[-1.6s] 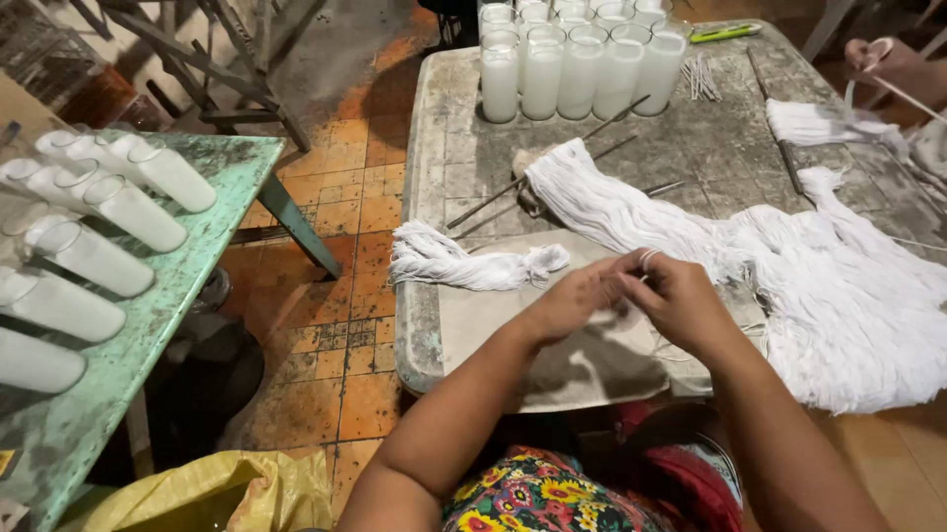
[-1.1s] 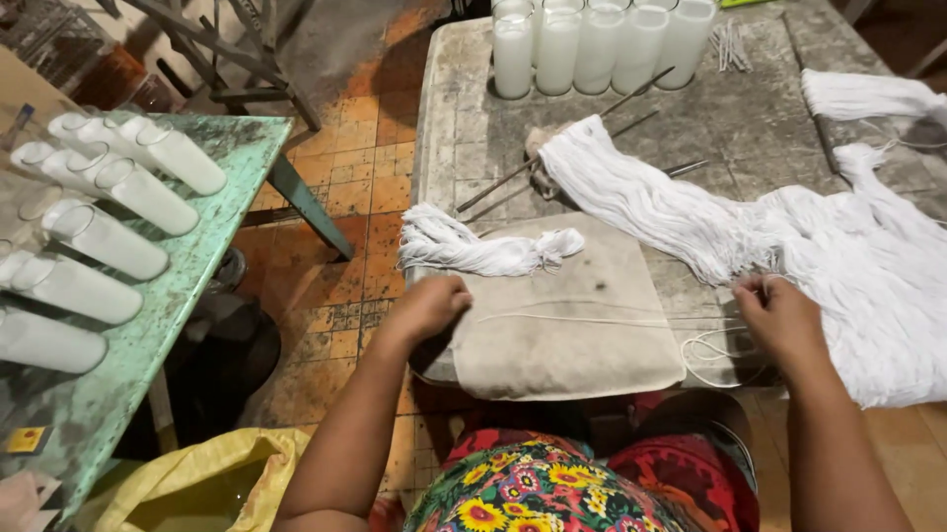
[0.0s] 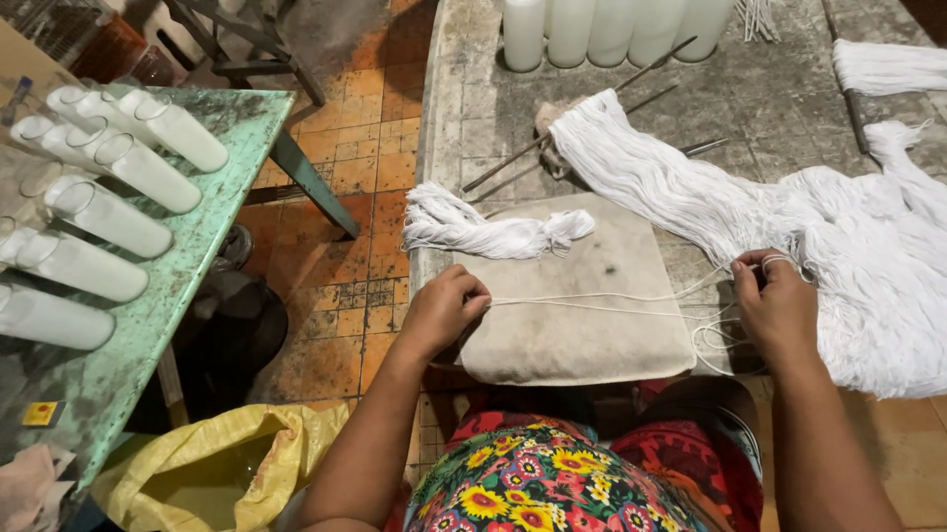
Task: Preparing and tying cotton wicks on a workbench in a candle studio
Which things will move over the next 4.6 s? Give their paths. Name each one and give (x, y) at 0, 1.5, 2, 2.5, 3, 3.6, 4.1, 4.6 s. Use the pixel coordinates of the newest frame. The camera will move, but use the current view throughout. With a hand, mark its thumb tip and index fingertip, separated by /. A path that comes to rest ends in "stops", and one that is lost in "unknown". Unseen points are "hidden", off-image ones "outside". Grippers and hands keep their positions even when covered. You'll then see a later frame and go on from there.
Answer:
white cotton wick strands: (673, 313) (615, 272) (616, 271) (603, 262) (604, 261) (597, 277) (639, 260) (657, 190)
left hand: (488, 300)/(484, 301) (598, 274)/(598, 262) (608, 274)/(606, 261) (588, 258)/(585, 248) (594, 265)/(592, 258) (598, 260)/(598, 253) (600, 281)/(601, 276) (544, 216)/(546, 212)
right hand: (739, 266)/(737, 268) (609, 268)/(638, 210) (623, 257)/(617, 250) (597, 268)/(599, 266) (602, 255)/(609, 249) (620, 283)/(605, 291) (737, 200)/(694, 173) (643, 183)/(648, 177)

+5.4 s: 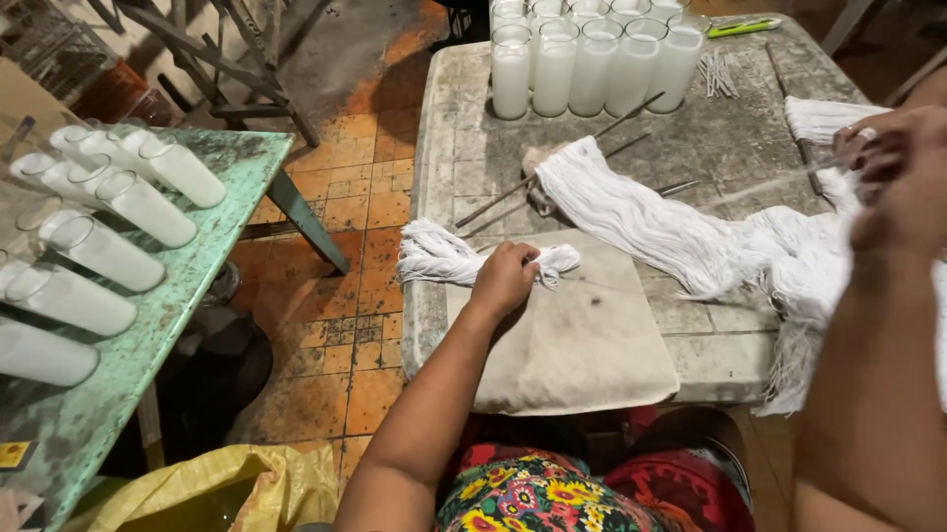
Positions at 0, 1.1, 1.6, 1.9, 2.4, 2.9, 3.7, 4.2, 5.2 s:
white cotton wick strands: (792, 236) (671, 329) (672, 330) (667, 329) (684, 327) (623, 314) (609, 296) stops
left hand: (538, 264)/(536, 254) (468, 311)/(466, 312) (493, 308)/(490, 310) (472, 319)/(468, 322) (468, 322)/(464, 319) (569, 297)/(581, 285) (600, 295)/(601, 285) (589, 289)/(584, 282) (593, 298)/(590, 290)
right hand: (838, 147)/(833, 156) (724, 300)/(727, 308) (720, 295)/(720, 301) (704, 300)/(705, 305) (765, 289)/(754, 286) (610, 305)/(610, 299) (611, 293)/(604, 294) (598, 301)/(600, 297) (624, 288)/(619, 302)

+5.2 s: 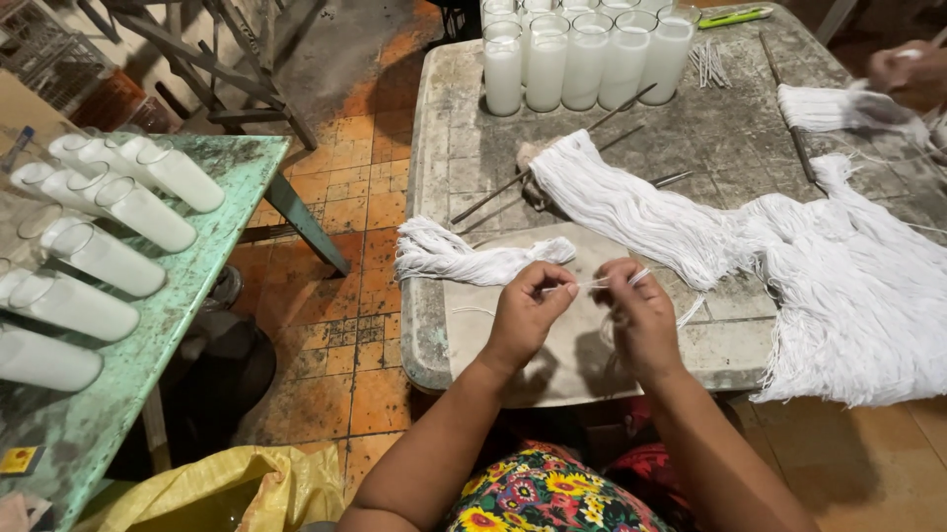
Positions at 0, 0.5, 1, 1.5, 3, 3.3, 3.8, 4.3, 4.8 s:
white cotton wick strands: (595, 284) (590, 304) (664, 271) (685, 226) (737, 289) (634, 271) (637, 312) (662, 316) (663, 316)
left hand: (581, 287)/(579, 279) (587, 275)/(587, 270) (584, 307)/(583, 307) (555, 253)/(552, 249) (554, 233)/(559, 226) (613, 274)/(622, 262) (548, 300)/(540, 306) (467, 294)/(466, 294) (498, 307)/(495, 308)
right hand: (612, 276)/(608, 290) (577, 333)/(561, 286) (783, 203)/(731, 184) (651, 229)/(650, 216) (779, 247)/(774, 228) (616, 273)/(620, 273) (677, 264)/(683, 270) (744, 273)/(754, 289) (732, 268)/(745, 271)

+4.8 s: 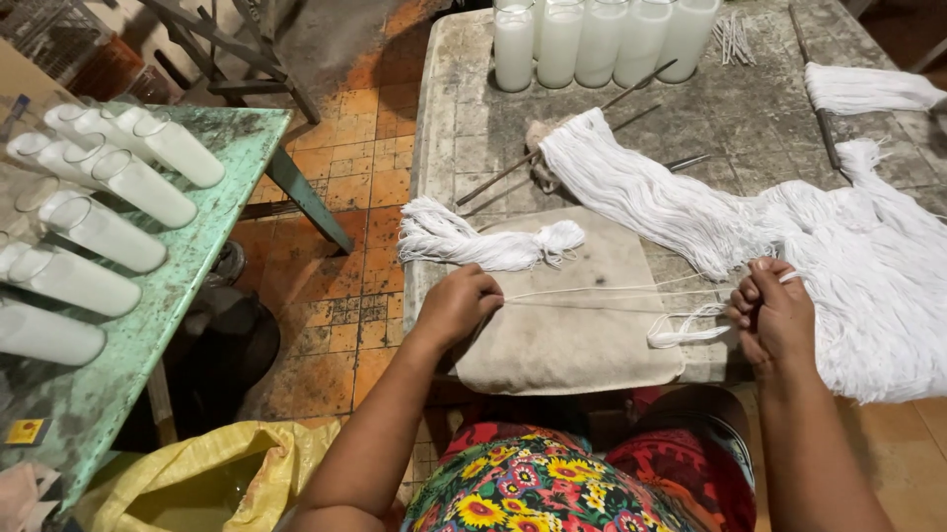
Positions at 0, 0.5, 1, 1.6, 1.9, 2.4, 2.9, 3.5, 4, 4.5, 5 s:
white cotton wick strands: (673, 313) (671, 315) (700, 314) (660, 269) (635, 264) (594, 248) (581, 226) (581, 222) (600, 194) (586, 223) (732, 256)
left hand: (501, 299)/(497, 300) (486, 301)/(483, 300) (473, 291)/(470, 289) (625, 303)/(666, 271) (599, 259)/(592, 213) (587, 254)/(585, 249) (569, 218)/(568, 214) (574, 224)/(574, 225) (576, 193)/(575, 190) (581, 215)/(579, 205) (585, 293)/(587, 292)
right hand: (749, 264)/(763, 268) (737, 262)/(745, 268) (795, 262)/(828, 246) (617, 260)/(634, 222) (588, 264)/(599, 224) (596, 240)/(603, 219) (579, 239)/(579, 238) (580, 226)/(583, 219) (608, 178)/(603, 186) (569, 261)/(555, 245) (822, 211)/(801, 180)

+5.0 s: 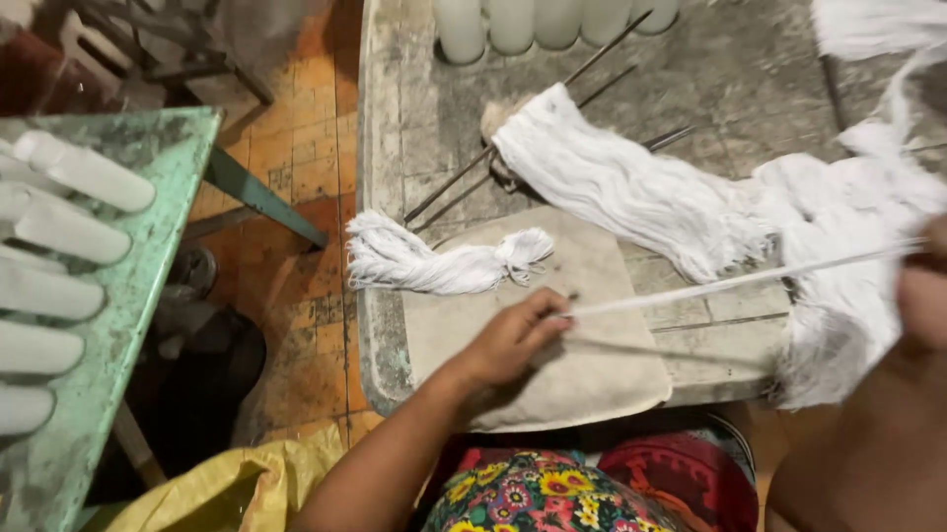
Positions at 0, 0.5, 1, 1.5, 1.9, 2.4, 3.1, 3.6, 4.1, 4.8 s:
white cotton wick strands: (732, 281) (682, 303) (708, 296) (689, 352) (679, 363) (662, 355) (659, 351) (661, 346) (689, 350) (598, 370)
left hand: (566, 328)/(569, 322) (513, 262)/(516, 254) (507, 265)/(509, 259) (574, 298)/(580, 270) (525, 335)/(524, 337) (418, 322)/(418, 317) (425, 314)/(423, 315) (429, 330)/(423, 330) (422, 333)/(417, 329) (564, 362)/(574, 333)
right hand: (841, 228)/(813, 178) (541, 269)/(548, 259) (696, 262)/(686, 266) (680, 349)/(657, 338) (696, 329)/(691, 320) (713, 304)/(719, 307) (732, 306)/(733, 296) (721, 306)/(720, 297) (782, 325)/(789, 292) (569, 363)/(590, 320)

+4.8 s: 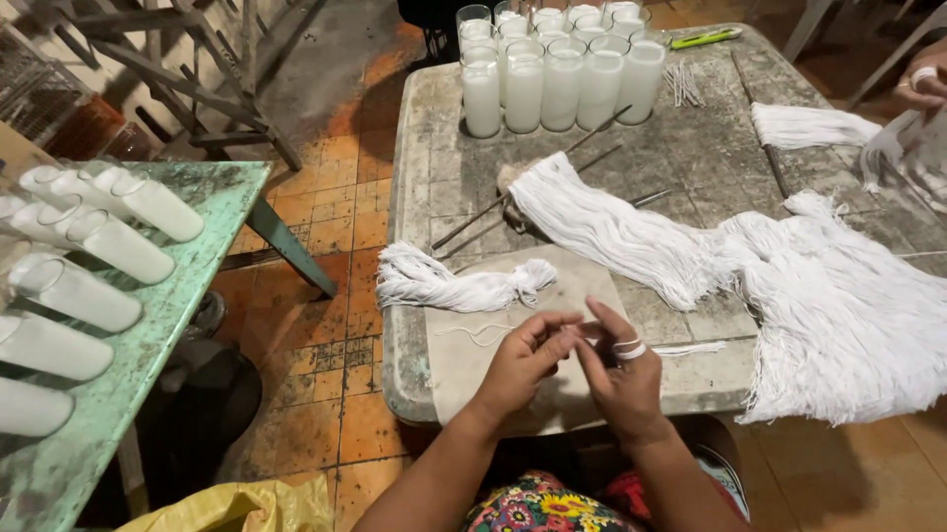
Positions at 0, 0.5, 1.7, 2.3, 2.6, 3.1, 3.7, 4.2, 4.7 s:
white cotton wick strands: (599, 346) (625, 343) (598, 349) (598, 345) (601, 343) (591, 368) (672, 351) (685, 342) (676, 346)
left hand: (571, 338)/(579, 318) (524, 243)/(527, 247) (577, 347)/(572, 342) (579, 348)/(576, 342) (578, 346)/(577, 341) (580, 342)/(581, 335) (574, 374)/(573, 372) (511, 285)/(513, 275) (509, 292)/(514, 283)
right hand: (575, 343)/(591, 302) (603, 327)/(602, 311) (589, 339)/(587, 338) (593, 340)/(594, 341) (623, 333)/(616, 351) (582, 408)/(571, 384) (879, 317)/(818, 265) (583, 287)/(583, 275) (548, 293)/(544, 287)

